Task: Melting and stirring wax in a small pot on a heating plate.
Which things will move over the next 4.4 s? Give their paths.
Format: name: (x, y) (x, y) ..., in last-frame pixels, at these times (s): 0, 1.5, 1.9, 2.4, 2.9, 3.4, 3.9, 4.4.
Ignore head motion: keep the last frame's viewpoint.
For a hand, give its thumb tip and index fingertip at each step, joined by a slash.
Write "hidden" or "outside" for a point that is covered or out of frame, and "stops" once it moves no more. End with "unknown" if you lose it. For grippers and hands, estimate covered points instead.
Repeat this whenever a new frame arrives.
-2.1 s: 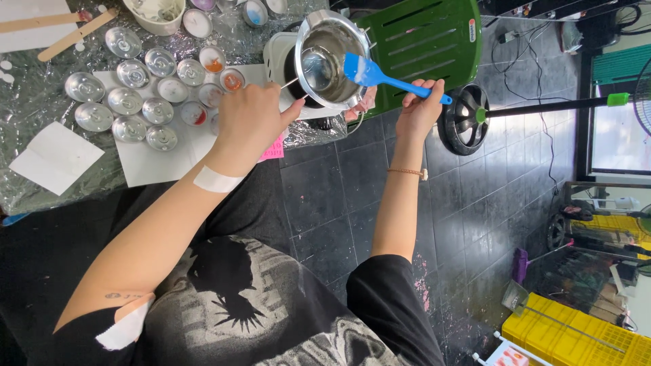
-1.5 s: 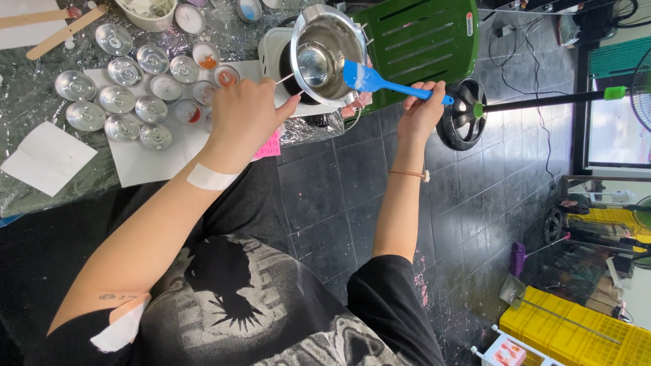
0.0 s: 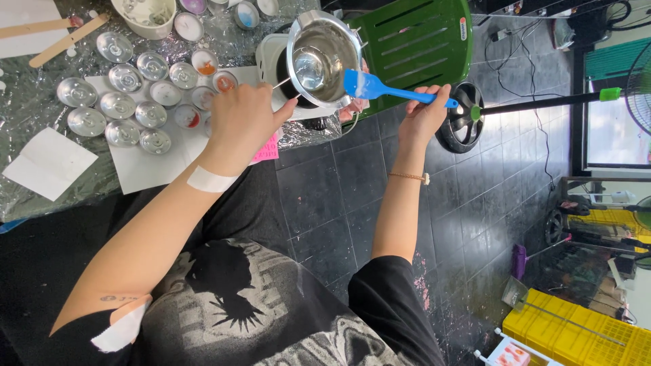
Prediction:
blue silicone spatula: (398, 93) (355, 134) (353, 137) (359, 125) (350, 134) (352, 139) (375, 117) (386, 83)
right hand: (450, 89)/(431, 93) (382, 165)/(372, 161) (377, 169)/(369, 166) (387, 157)/(379, 150) (363, 172)/(360, 158) (371, 182)/(366, 166) (421, 151)/(398, 135) (449, 80)/(419, 80)

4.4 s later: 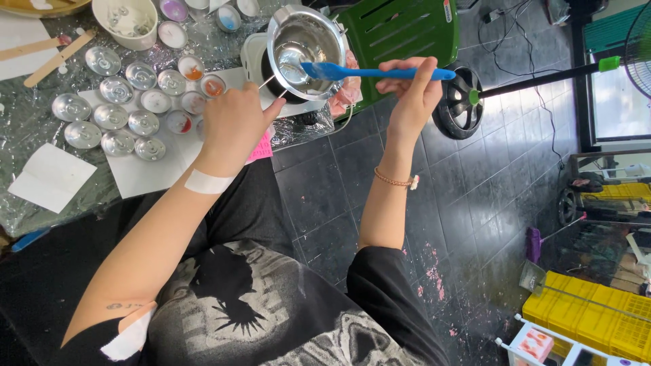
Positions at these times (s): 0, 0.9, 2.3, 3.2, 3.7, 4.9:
blue silicone spatula: (372, 73) (346, 63) (333, 77) (366, 79) (362, 63) (341, 69)
right hand: (435, 63)/(406, 67) (377, 57)/(361, 62) (359, 58)/(341, 69) (406, 85)/(387, 81) (383, 67)/(376, 63) (373, 58)/(361, 66)

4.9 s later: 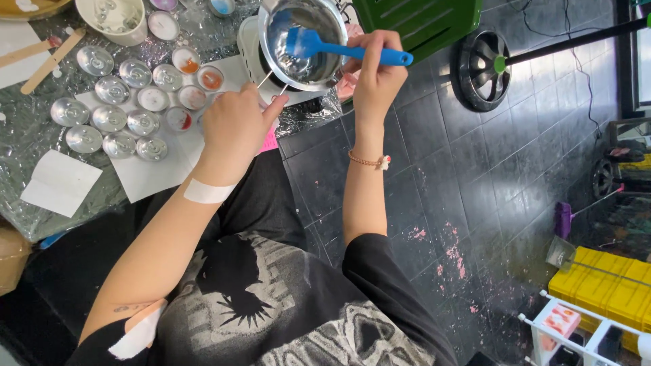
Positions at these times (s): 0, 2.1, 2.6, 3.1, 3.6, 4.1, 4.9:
blue silicone spatula: (344, 50) (359, 80) (377, 63) (373, 43) (371, 54) (366, 51) (365, 65)
left hand: (285, 100)/(252, 107) (287, 117)/(292, 128) (287, 117)/(292, 128) stops
right hand: (379, 34)/(366, 44) (356, 105)/(361, 91) (397, 49)/(405, 48) (390, 11)/(395, 18) (385, 26)/(391, 28) (379, 20)/(386, 22) (375, 72)/(375, 70)

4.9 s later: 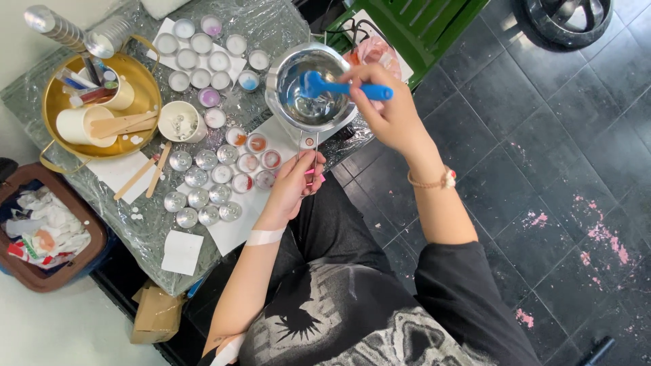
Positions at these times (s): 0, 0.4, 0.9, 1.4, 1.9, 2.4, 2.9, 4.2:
blue silicone spatula: (342, 88) (363, 117) (368, 111) (415, 125) (388, 115) (396, 110) (370, 150) (337, 74)
left hand: (311, 153)/(321, 162) (308, 154)/(320, 164) (307, 154)/(320, 163) (304, 150)/(317, 162) (305, 150)/(318, 162) (303, 152)/(318, 164) (296, 143)/(313, 155) (297, 146)/(317, 161)
right hand: (353, 89)/(354, 87) (372, 128)/(376, 125) (384, 121)/(389, 118) (455, 120)/(453, 121) (420, 109)/(420, 108) (423, 114)/(423, 113) (392, 184)/(393, 183) (344, 64)/(348, 67)

